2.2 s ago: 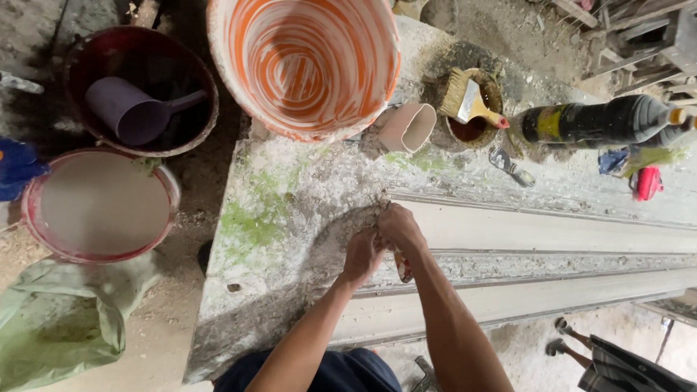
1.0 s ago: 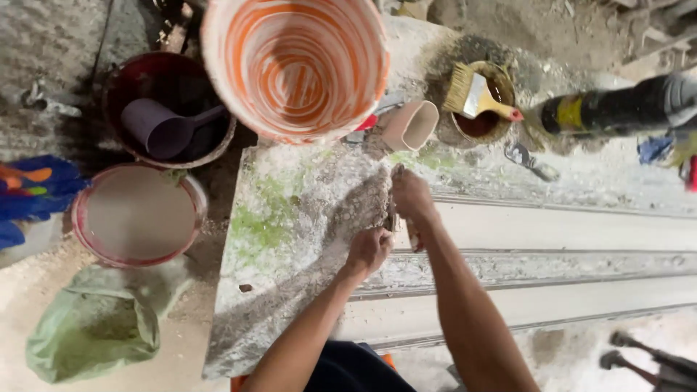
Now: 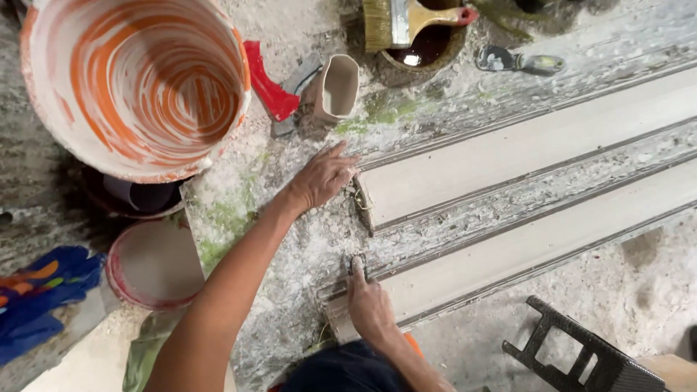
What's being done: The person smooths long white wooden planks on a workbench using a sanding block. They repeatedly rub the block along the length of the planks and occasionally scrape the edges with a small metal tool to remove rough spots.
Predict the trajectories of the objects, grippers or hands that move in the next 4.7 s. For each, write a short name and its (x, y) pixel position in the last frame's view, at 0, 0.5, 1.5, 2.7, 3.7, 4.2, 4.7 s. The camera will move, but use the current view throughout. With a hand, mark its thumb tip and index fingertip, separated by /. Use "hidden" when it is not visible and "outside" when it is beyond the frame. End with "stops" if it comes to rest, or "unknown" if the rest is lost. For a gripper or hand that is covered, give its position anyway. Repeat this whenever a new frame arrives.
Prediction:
metal scraper with red handle: (363, 286) (352, 280) (385, 293) (411, 258) (440, 247) (398, 317) (367, 314)
left hand: (352, 172)/(358, 161) (349, 163)/(351, 148) (328, 206)/(339, 189) (352, 260)/(359, 216) (299, 315)/(290, 272) (306, 302)/(312, 284) outside
right hand: (352, 271)/(356, 244) (343, 259)/(344, 236) (386, 305)/(383, 276) (413, 257)/(379, 254) (429, 256)/(396, 256) (394, 329)/(377, 310) (358, 314)/(342, 308)

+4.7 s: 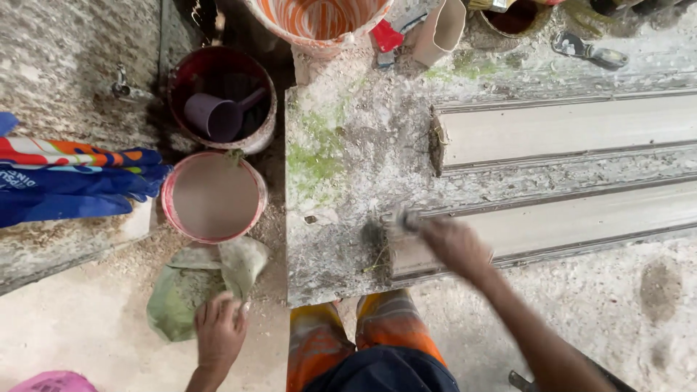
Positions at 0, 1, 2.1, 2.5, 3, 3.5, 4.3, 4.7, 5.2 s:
metal scraper with red handle: (436, 234) (411, 209) (305, 277) (340, 265) (300, 289) (313, 288) (429, 372) (487, 300) (538, 205)
left hand: (254, 307)/(245, 295) (307, 177)/(285, 161) (253, 263)/(244, 261) (267, 264)/(285, 260) (267, 266)/(293, 257) (242, 293)/(250, 297) (420, 275)/(429, 243) (358, 225)/(349, 224) (467, 162)/(454, 165)
right hand: (425, 235)/(411, 227) (395, 189)/(379, 169) (287, 268)/(295, 276) (307, 266)/(311, 258) (308, 291)/(305, 287) (307, 289)/(306, 275) (434, 345)/(423, 351) (492, 269)/(480, 261) (557, 170)/(545, 165)

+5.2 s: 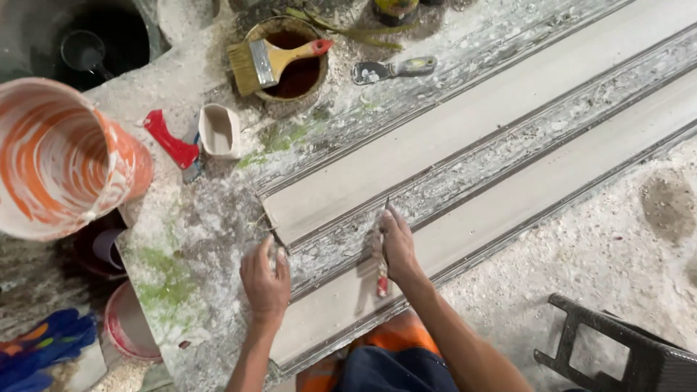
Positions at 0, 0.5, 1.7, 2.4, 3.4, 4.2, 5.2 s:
metal scraper with red handle: (384, 253) (351, 216) (401, 139) (317, 177) (341, 161) (472, 101) outside
left hand: (281, 250)/(275, 255) (321, 192)/(311, 167) (277, 182)/(263, 167) (246, 206)/(226, 204) (238, 226)/(218, 222) (278, 187)/(254, 188) outside
right hand: (385, 214)/(385, 204) (376, 188)/(384, 193) (366, 139)/(368, 137) (291, 186)/(299, 183) (327, 179)/(304, 175) (428, 109)/(440, 108) outside

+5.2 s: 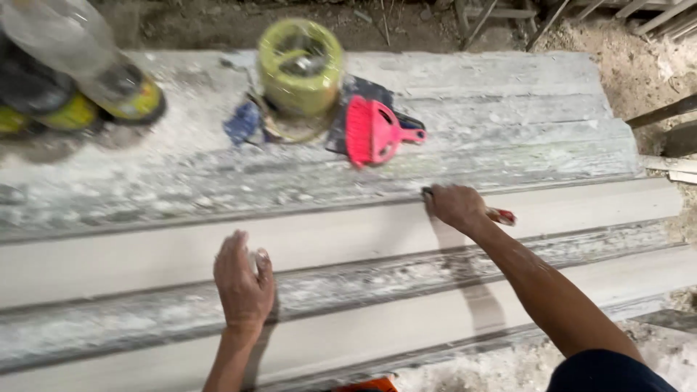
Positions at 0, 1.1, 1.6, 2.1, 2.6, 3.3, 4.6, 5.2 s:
metal scraper with red handle: (470, 207) outside (640, 184) (683, 177) (528, 190) (527, 196) (461, 200) (237, 215)
left hand: (264, 256)/(245, 236) (481, 189)/(454, 187) (478, 193)/(457, 190) (481, 194)/(455, 195) (484, 201)/(462, 199) (392, 218)/(364, 224) (222, 232)/(186, 243) (193, 251)/(169, 249)
right hand: (425, 198)/(437, 200) (672, 169)/(671, 172) (606, 178)/(600, 178) (647, 183)/(641, 184) (506, 187)/(504, 190) (497, 193)/(488, 192) (415, 202)/(419, 199) (191, 220)/(209, 220)

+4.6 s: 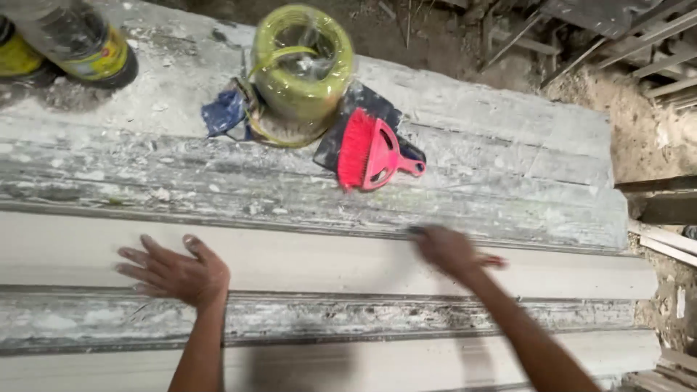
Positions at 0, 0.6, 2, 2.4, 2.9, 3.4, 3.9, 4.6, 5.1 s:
metal scraper with red handle: (457, 247) (209, 214) outside outside outside outside (51, 229) outside outside
left hand: (186, 234)/(141, 237) (147, 249)/(120, 238) outside outside outside outside outside outside outside
right hand: (408, 238)/(413, 233) (154, 209)/(175, 211) outside outside outside outside (21, 222)/(23, 202) outside outside

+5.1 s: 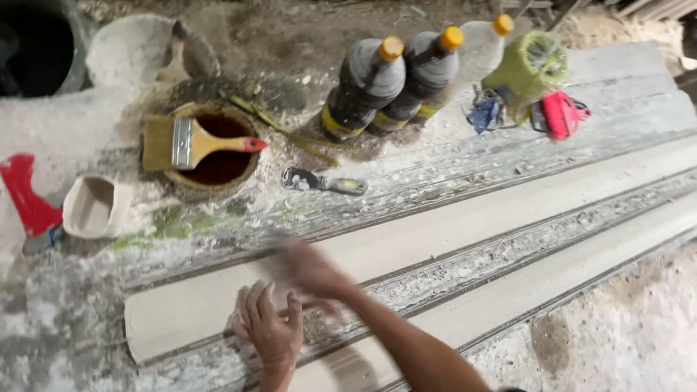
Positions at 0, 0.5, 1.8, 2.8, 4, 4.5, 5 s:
metal scraper with red handle: (305, 278) (371, 232) (520, 184) (696, 142) (583, 154) (418, 199) (210, 248)
left hand: (293, 295)/(270, 285) (322, 241)/(304, 231) (509, 180)/(493, 166) unknown
right hand: (287, 253)/(270, 246) (398, 201)/(391, 210) (540, 161)/(536, 169) (679, 138)/(666, 131) (571, 172)/(558, 165) (409, 216)/(391, 216) (184, 274)/(180, 269)

